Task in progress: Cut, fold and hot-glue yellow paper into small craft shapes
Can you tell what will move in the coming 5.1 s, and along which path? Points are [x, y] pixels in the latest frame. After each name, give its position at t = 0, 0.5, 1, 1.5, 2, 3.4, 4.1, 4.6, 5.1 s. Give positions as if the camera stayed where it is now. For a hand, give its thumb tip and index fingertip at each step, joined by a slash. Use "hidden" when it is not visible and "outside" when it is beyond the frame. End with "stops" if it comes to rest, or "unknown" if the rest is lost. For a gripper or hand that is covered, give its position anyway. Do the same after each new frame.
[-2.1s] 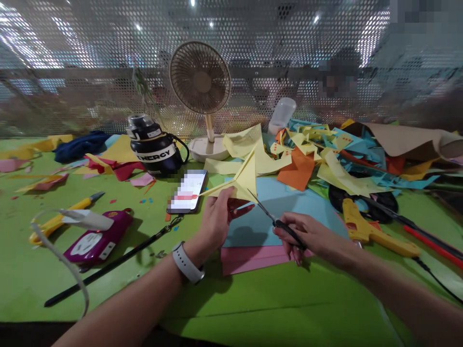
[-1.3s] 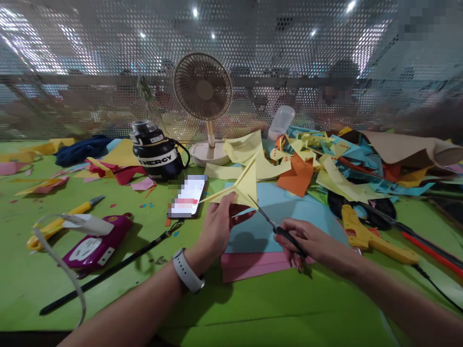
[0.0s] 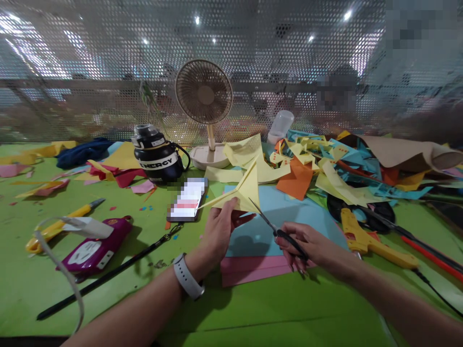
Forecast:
folded yellow paper piece: [245, 191] [246, 191] [246, 190] [246, 191] [250, 192] [256, 195] [257, 195] [257, 195] [247, 193]
black-handled scissors: [278, 232] [278, 232] [277, 230] [278, 230] [277, 229] [276, 228] [276, 228] [276, 228] [290, 211]
left hand: [239, 197]/[245, 202] [240, 198]/[243, 203] [240, 197]/[242, 200] [239, 196]/[241, 199] [243, 200]/[239, 216] [247, 203]/[250, 211] [246, 207]/[247, 214] [245, 204]/[248, 206] [239, 198]/[241, 198]
right hand: [271, 242]/[283, 248] [271, 243]/[286, 247] [272, 240]/[286, 244] [273, 241]/[287, 244] [272, 240]/[283, 244] [273, 236]/[282, 243] [274, 235]/[281, 244] [273, 237]/[282, 242] [288, 218]/[293, 227]

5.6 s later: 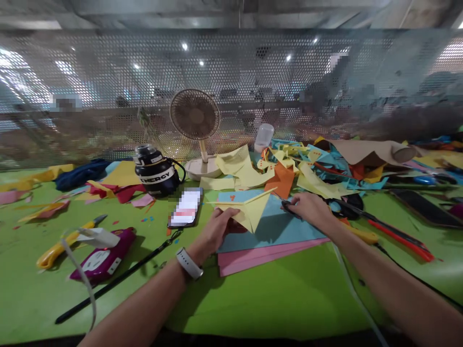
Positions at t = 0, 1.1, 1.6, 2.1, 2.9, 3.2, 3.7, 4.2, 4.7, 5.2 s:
folded yellow paper piece: [250, 210] [251, 214] [252, 230] stops
left hand: [240, 210]/[237, 212] [246, 215]/[245, 216] [243, 216]/[245, 217] [242, 227]/[246, 228] [242, 240]/[246, 234] stops
right hand: [283, 204]/[291, 211] [269, 218]/[261, 215] [266, 227]/[261, 230] [261, 224]/[263, 228] [258, 223]/[258, 225] [258, 225]/[256, 223] [261, 226]/[256, 223] [260, 225]/[256, 222] stops

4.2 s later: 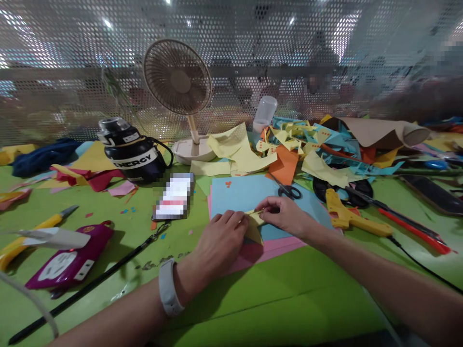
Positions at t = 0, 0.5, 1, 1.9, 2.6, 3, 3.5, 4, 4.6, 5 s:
left hand: [244, 237]/[247, 224] [242, 234]/[246, 223] [242, 235]/[246, 223] [251, 237]/[251, 235] [252, 240]/[250, 236] [254, 242]/[251, 235] [251, 239]/[251, 236] [262, 250]/[255, 225] [271, 258]/[258, 226] [271, 255]/[256, 228]
right hand: [261, 217]/[257, 214] [260, 217]/[255, 213] [261, 213]/[256, 209] [261, 213]/[257, 211] [262, 213]/[256, 212] [261, 212]/[256, 212] [262, 213]/[256, 212] [261, 212]/[255, 212] [261, 212]/[256, 212] [264, 208]/[260, 207]

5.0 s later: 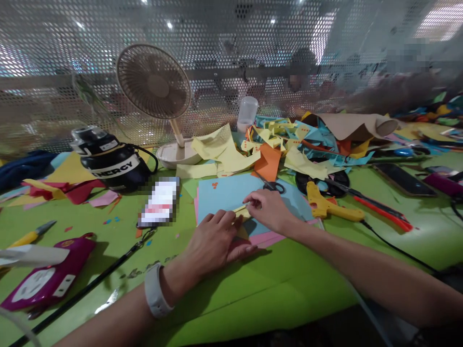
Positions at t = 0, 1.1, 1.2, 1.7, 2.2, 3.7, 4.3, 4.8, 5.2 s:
folded yellow paper piece: [243, 214] [241, 213] [242, 212] [244, 212] [243, 214] [244, 215] [241, 222] [235, 220] [237, 217]
left hand: [255, 249]/[242, 225] [256, 249]/[243, 224] [255, 248]/[245, 221] [258, 254]/[245, 226] [254, 252]/[245, 223] [252, 223]/[231, 241] [235, 250]/[233, 216] [236, 244]/[234, 214] [232, 225]/[232, 229]
right hand: [250, 205]/[245, 205] [252, 240]/[246, 215] [253, 239]/[246, 215] [255, 237]/[250, 216] [249, 222]/[254, 225] [249, 221]/[261, 219] [248, 235]/[261, 235] [242, 229]/[245, 230] [243, 223]/[247, 227]

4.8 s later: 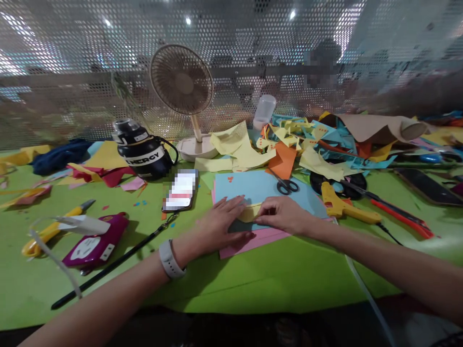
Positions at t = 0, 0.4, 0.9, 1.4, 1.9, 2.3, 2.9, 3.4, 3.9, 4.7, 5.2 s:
left hand: [250, 234]/[249, 206] [247, 216]/[246, 220] [247, 214]/[244, 219] [250, 218]/[246, 221] [248, 216]/[244, 220] [246, 211]/[243, 218] [260, 238]/[255, 210] [263, 252]/[253, 210] [261, 253]/[253, 209] [263, 257]/[252, 211] [254, 264]/[250, 215]
right hand: [256, 221]/[258, 222] [257, 215]/[260, 219] [259, 211]/[257, 210] [262, 210]/[254, 211] [261, 209]/[251, 209] [260, 216]/[252, 214] [259, 215]/[252, 214] [262, 210]/[254, 210] [262, 210]/[254, 212] [253, 213]/[260, 209] [254, 216]/[262, 215]

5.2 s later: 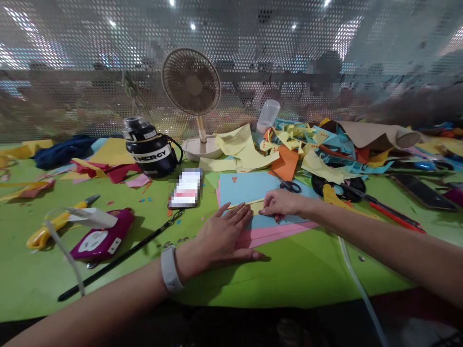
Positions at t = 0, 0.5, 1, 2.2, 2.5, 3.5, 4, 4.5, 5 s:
folded yellow paper piece: [255, 206] [256, 207] [254, 209] [256, 204] [256, 199] [254, 195] [252, 196] [259, 182] [268, 191]
left hand: [260, 260]/[254, 213] [265, 214]/[247, 231] [253, 218]/[237, 230] [259, 206]/[252, 224] [254, 191]/[259, 204] [268, 198]/[263, 192] [262, 192]/[259, 190] [255, 181]/[254, 184] [252, 183]/[257, 184]
right hand: [258, 214]/[266, 214] [260, 215]/[267, 214] [260, 214]/[266, 213] [264, 212]/[270, 210] [264, 207]/[271, 203] [268, 193]/[266, 195] [270, 193]/[266, 192] [266, 187]/[268, 192] [276, 189]/[280, 192]

